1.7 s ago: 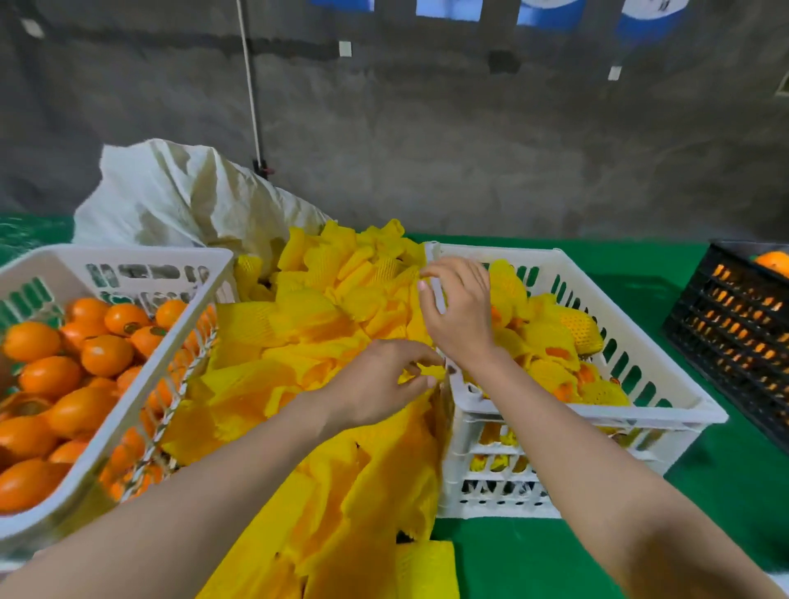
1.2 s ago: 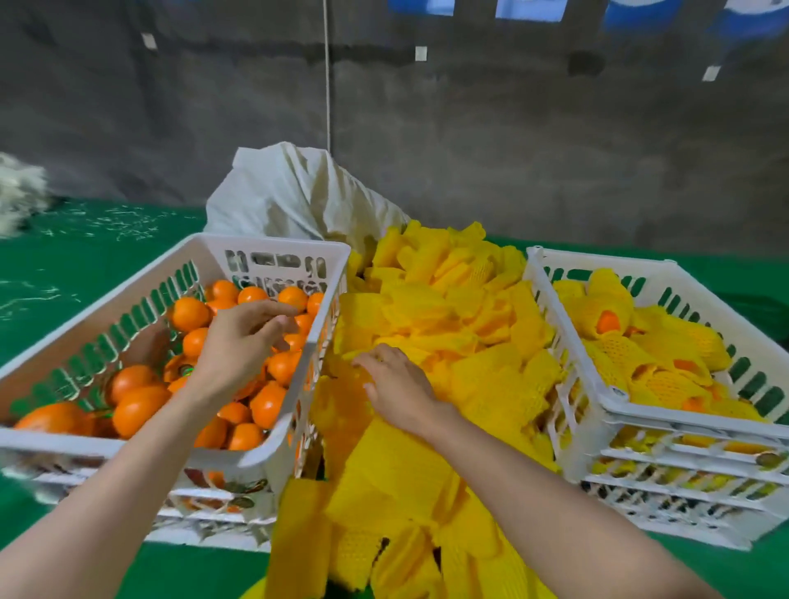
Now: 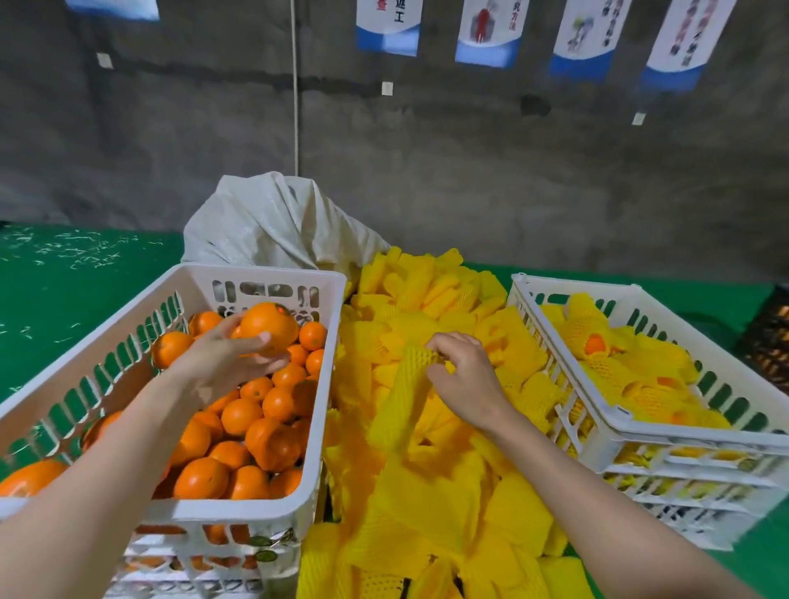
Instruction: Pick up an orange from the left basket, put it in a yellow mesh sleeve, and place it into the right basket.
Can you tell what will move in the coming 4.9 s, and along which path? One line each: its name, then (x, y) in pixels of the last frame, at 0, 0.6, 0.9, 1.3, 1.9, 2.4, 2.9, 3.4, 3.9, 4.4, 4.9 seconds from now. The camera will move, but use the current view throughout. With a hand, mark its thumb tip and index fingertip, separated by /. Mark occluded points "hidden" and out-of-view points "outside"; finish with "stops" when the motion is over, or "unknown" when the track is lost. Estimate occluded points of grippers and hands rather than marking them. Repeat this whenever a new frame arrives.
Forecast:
orange: (268, 327) (415, 349) (451, 375) (471, 388) (450, 381) (463, 400) (461, 396) (465, 395) (469, 396) (474, 411) (500, 381)
yellow mesh sleeve: (402, 398) (451, 441) (510, 446) (502, 422) (457, 423) (469, 406) (466, 406) (468, 396) (470, 399) (474, 414) (498, 389)
left hand: (275, 337)/(263, 311) (436, 354)/(417, 322) (473, 377)/(452, 344) (482, 373)/(470, 350) (447, 367)/(482, 368) (449, 363)/(484, 370) (444, 348)/(461, 377) (423, 340)/(437, 378) (472, 354)/(489, 366) (481, 367)/(500, 381) (494, 339)/(487, 326)
right hand: (429, 365)/(422, 367) (463, 395)/(444, 402) (484, 392)/(501, 469) (506, 381)/(500, 380) (484, 379)/(482, 397) (485, 347)/(496, 380) (505, 357)/(457, 355) (489, 357)/(476, 373) (501, 357)/(502, 372) (500, 357)/(515, 387) (490, 389)/(502, 347)

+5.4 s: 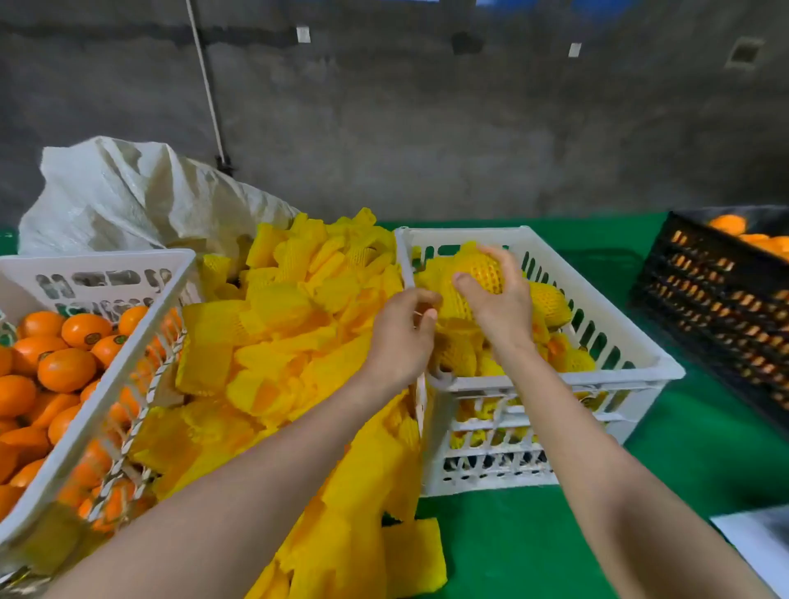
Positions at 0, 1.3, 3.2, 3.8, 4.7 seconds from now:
orange: (478, 277) (527, 270) stops
yellow mesh sleeve: (475, 279) (524, 271) stops
orange: hidden hidden (43, 367) (164, 341) (219, 353)
yellow mesh sleeve: hidden hidden (105, 406) (172, 442) (205, 405)
left hand: (428, 305)/(434, 293) (246, 320)/(254, 317) (43, 364)/(71, 340) (166, 321)/(180, 296) (171, 321)/(229, 336)
right hand: (455, 272)/(472, 245) (257, 414)/(255, 390) (117, 362)/(122, 377) (177, 390)/(108, 383) (226, 376)/(227, 384)

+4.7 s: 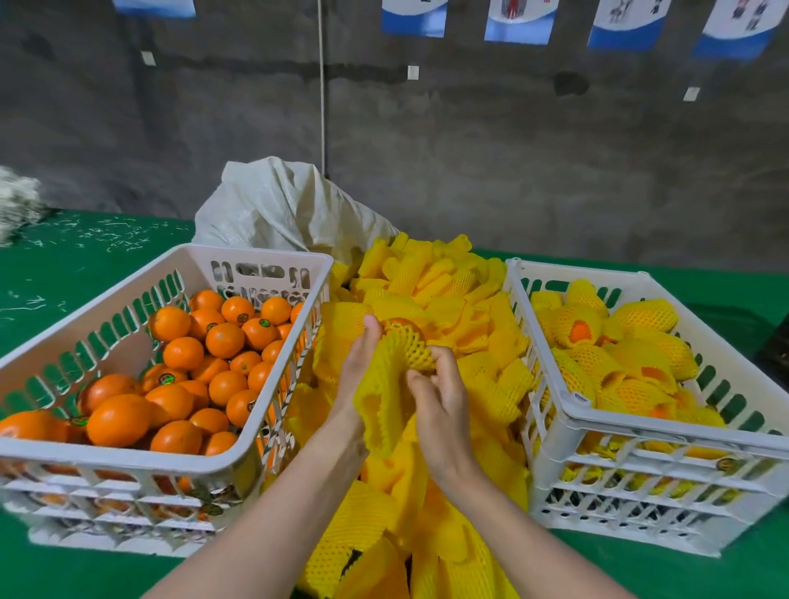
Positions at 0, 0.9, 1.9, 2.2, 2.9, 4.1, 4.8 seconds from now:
orange: (402, 345) (403, 366) (411, 376) (404, 374) (423, 401) (613, 320) (614, 308)
yellow mesh sleeve: (387, 385) (408, 369) (412, 375) (402, 379) (422, 409) (608, 319) (612, 305)
left hand: (375, 312)/(401, 332) (368, 315)/(374, 338) (388, 322)/(401, 354) (386, 327)/(418, 354) (431, 356)/(441, 378) (563, 325)/(558, 310) (599, 363)/(600, 359)
right hand: (410, 364)/(407, 371) (434, 336)/(409, 335) (426, 343)/(408, 354) (420, 345)/(411, 330) (437, 338)/(439, 368) (585, 326)/(624, 293) (593, 294)/(606, 278)

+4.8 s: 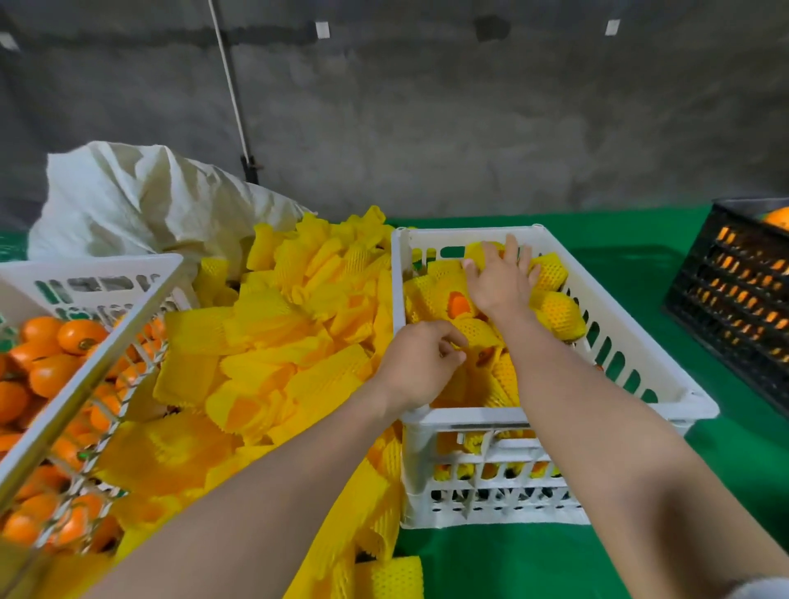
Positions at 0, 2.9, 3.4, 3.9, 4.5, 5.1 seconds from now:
orange: hidden outside outside (83, 371) (126, 389) (140, 411)
yellow mesh sleeve: hidden (52, 414) (47, 430) (86, 469) (122, 439) (146, 416)
left hand: (460, 345)/(464, 338) outside outside/(19, 335) (66, 363)/(111, 361) (94, 363)/(169, 367) (112, 356)/(167, 373)
right hand: (470, 259)/(486, 239) (43, 380)/outside (91, 392)/outside (96, 381)/(62, 391) (135, 353)/(142, 358) (177, 341)/(173, 377)

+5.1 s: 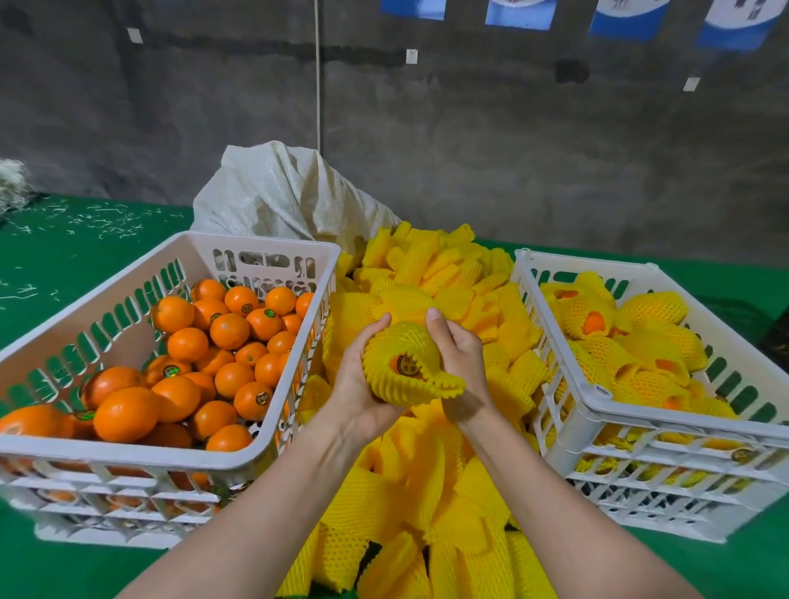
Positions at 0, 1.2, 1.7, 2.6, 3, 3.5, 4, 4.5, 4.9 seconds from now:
orange: (402, 361) (417, 377) (415, 371) (436, 389) (444, 374) (622, 329) hidden hidden hidden
yellow mesh sleeve: (407, 366) (416, 381) (415, 372) (434, 397) (440, 379) (622, 329) (666, 368) (702, 398) (702, 398)
left hand: (395, 315)/(431, 334) (388, 327)/(380, 371) (413, 330)/(431, 350) (451, 347)/(463, 363) (431, 328)/(446, 337) (562, 348)/(582, 336) (613, 369)/(617, 361) (447, 300)/(458, 290) unknown
right hand: (428, 312)/(423, 339) (422, 369)/(404, 367) (459, 327)/(433, 350) (438, 338)/(453, 343) (425, 385)/(444, 348) (580, 334)/(615, 298) (643, 394)/(698, 362) (499, 335)/(505, 324) (229, 371)/(234, 342)

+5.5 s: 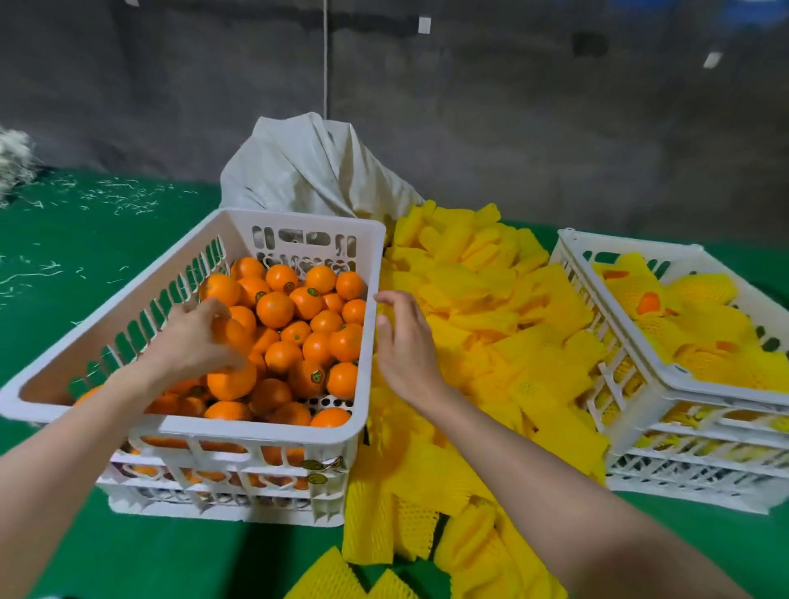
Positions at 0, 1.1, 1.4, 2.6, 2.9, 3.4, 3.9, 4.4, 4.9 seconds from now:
orange: (227, 338) (465, 303) (492, 334) (510, 351) (511, 350) (522, 356) (532, 385) (581, 370) (723, 316)
yellow mesh sleeve: hidden (500, 379) (526, 369) (509, 351) (511, 350) (513, 358) (525, 386) (571, 369) (707, 316)
left hand: (244, 358)/(227, 310) (471, 297)/(466, 277) (496, 313)/(491, 300) (466, 301)/(486, 316) (461, 299)/(472, 337) (476, 315)/(496, 338) (526, 345)/(538, 352) (529, 320)/(561, 339) (667, 361)/(669, 350)
right hand: (379, 316)/(376, 298) (482, 340)/(478, 320) (522, 322)/(537, 305) (546, 313)/(510, 316) (543, 318)/(501, 315) (540, 320)/(518, 323) (565, 358)/(535, 329) (561, 376)/(587, 321) (683, 324)/(714, 289)

